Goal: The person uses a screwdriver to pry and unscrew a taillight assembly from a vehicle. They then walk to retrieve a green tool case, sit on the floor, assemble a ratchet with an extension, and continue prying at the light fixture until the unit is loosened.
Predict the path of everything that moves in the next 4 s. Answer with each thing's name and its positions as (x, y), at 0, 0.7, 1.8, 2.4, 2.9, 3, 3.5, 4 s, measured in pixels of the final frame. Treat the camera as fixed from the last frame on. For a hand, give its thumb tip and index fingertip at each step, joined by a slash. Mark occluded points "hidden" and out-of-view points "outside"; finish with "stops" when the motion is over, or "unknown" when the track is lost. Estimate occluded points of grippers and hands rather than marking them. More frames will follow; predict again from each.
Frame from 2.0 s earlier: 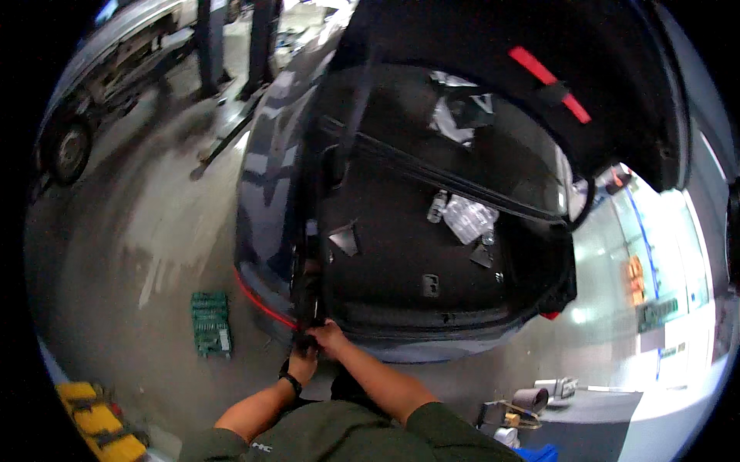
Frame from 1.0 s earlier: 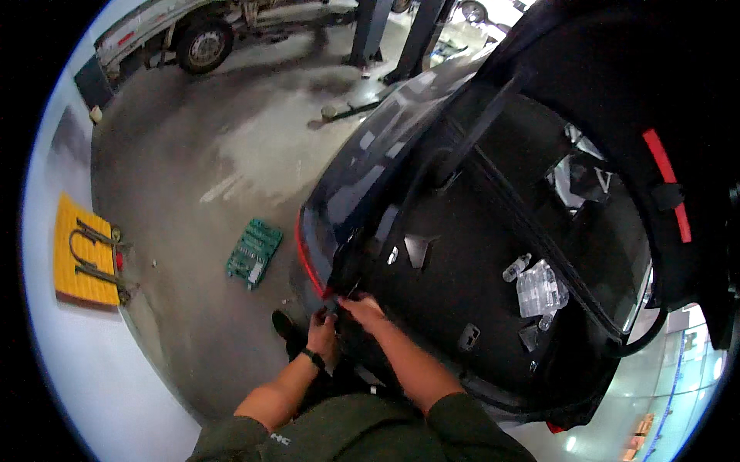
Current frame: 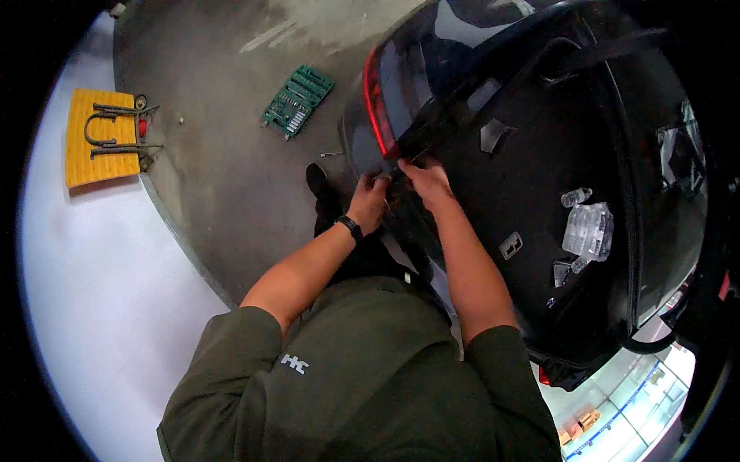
right hand: (400, 164)/(402, 160) (394, 161)/(396, 156) (392, 160)/(396, 157) (414, 158)/(408, 156) (412, 154)/(410, 152) (405, 158)/(403, 155) (397, 160)/(395, 157) (397, 159)/(397, 153)

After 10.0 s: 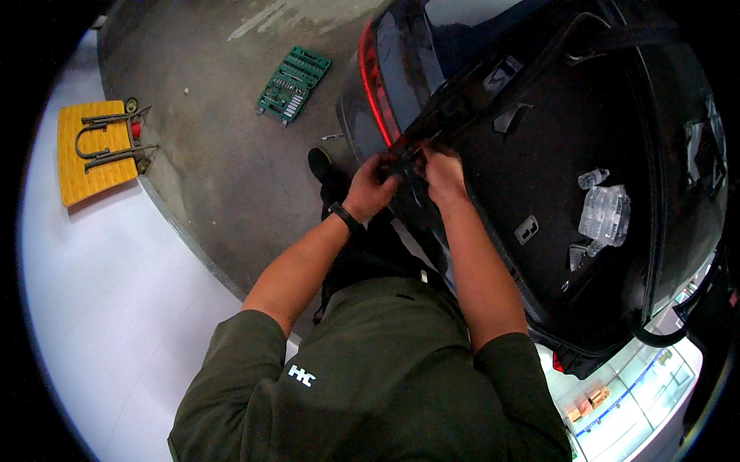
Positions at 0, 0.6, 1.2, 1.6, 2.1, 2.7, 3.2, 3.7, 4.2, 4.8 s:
black-handled screwdriver: (404, 162) (404, 156) (404, 161) (407, 161) (406, 163) (406, 161) (405, 162) (440, 187) (509, 207) (504, 181)
small ratchet wrench: (390, 199) (390, 196) (400, 199) (405, 203) (405, 198) (397, 198) (390, 189) (431, 236) (493, 253) (509, 226)
left hand: (399, 175)/(397, 160) (395, 161)/(399, 156) (400, 175)/(400, 160) (400, 176)/(403, 167) (397, 172)/(397, 162) (397, 172)/(394, 161) (397, 176)/(394, 163) (427, 214)/(431, 206) (487, 260)/(495, 245) (341, 151)/(341, 140)
right hand: (425, 142)/(418, 143) (415, 151)/(409, 149) (412, 154)/(411, 146) (417, 151)/(416, 146) (424, 146)/(420, 140) (429, 139)/(423, 138) (428, 141)/(422, 139) (441, 210)/(436, 196) (506, 224)/(502, 212) (494, 189)/(505, 182)

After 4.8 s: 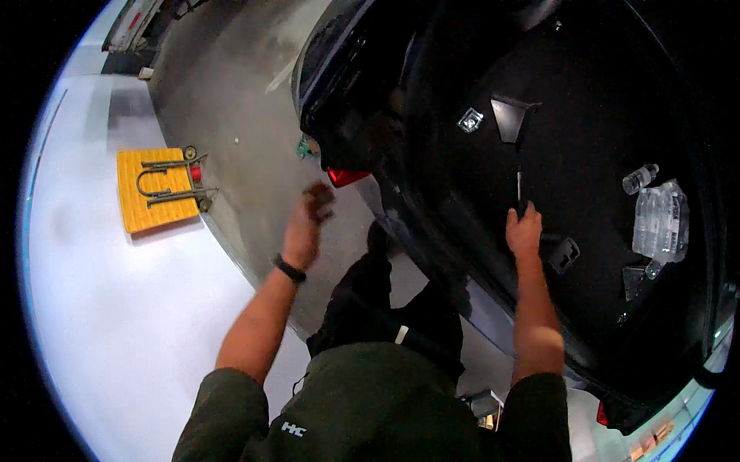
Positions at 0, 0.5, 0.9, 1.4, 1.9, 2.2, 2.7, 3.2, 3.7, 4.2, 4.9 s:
small ratchet wrench: (512, 254) (525, 225) stops
left hand: (310, 197)/(320, 185) (317, 39)/(334, 40) (326, 35)/(348, 39) (318, 46)/(341, 48) (318, 55)/(340, 58) (313, 59)/(336, 59) (328, 68)/(339, 52) (329, 69)/(341, 59) (326, 74)/(336, 62) (313, 34)/(317, 29) (332, 47)/(340, 39)
right hand: (511, 210)/(525, 200) (391, 167)/(376, 157) (386, 168)/(374, 158) (387, 164)/(372, 160) (386, 172)/(369, 166) (385, 172)/(367, 166) (393, 194)/(388, 188) (397, 153)/(396, 139) (371, 162)/(382, 149) (391, 172)/(403, 161) (395, 186)/(412, 176)

